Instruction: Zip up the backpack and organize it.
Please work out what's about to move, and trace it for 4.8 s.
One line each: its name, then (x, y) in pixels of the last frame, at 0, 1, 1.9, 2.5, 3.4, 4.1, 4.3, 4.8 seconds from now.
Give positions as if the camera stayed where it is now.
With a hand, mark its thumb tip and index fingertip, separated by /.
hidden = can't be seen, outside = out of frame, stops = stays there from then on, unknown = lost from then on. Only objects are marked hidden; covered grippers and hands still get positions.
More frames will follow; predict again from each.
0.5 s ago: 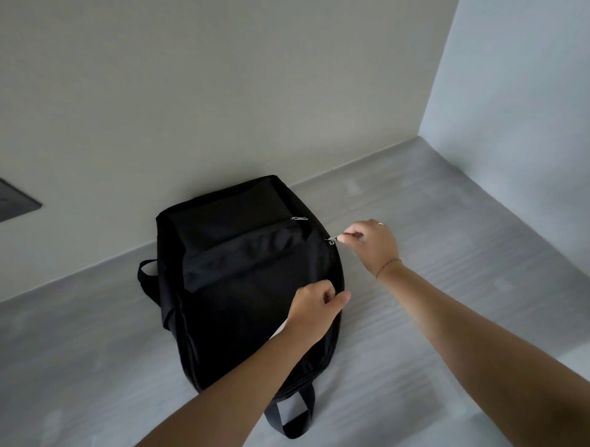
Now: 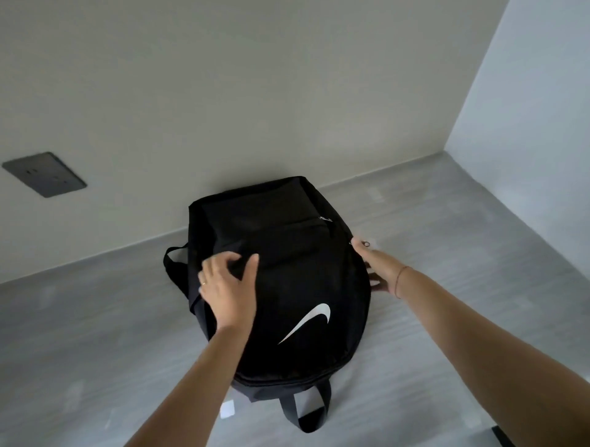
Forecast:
black Nike backpack: (279, 286) (255, 281) (201, 225) (217, 216) (188, 231) (199, 235) (206, 230) (228, 213)
left hand: (254, 256)/(239, 258) (209, 299)/(217, 314) (199, 242)/(144, 125) (194, 165)/(126, 126) (168, 177)/(131, 167) (211, 198)/(140, 164) (180, 208)/(170, 177) (151, 190)/(161, 159)
right hand: (350, 239)/(346, 262) (321, 268)/(318, 274) (261, 116)/(251, 130) (266, 214)/(263, 150) (172, 199)/(206, 195) (240, 247)/(204, 216) (260, 200)/(236, 177) (245, 143)/(263, 81)

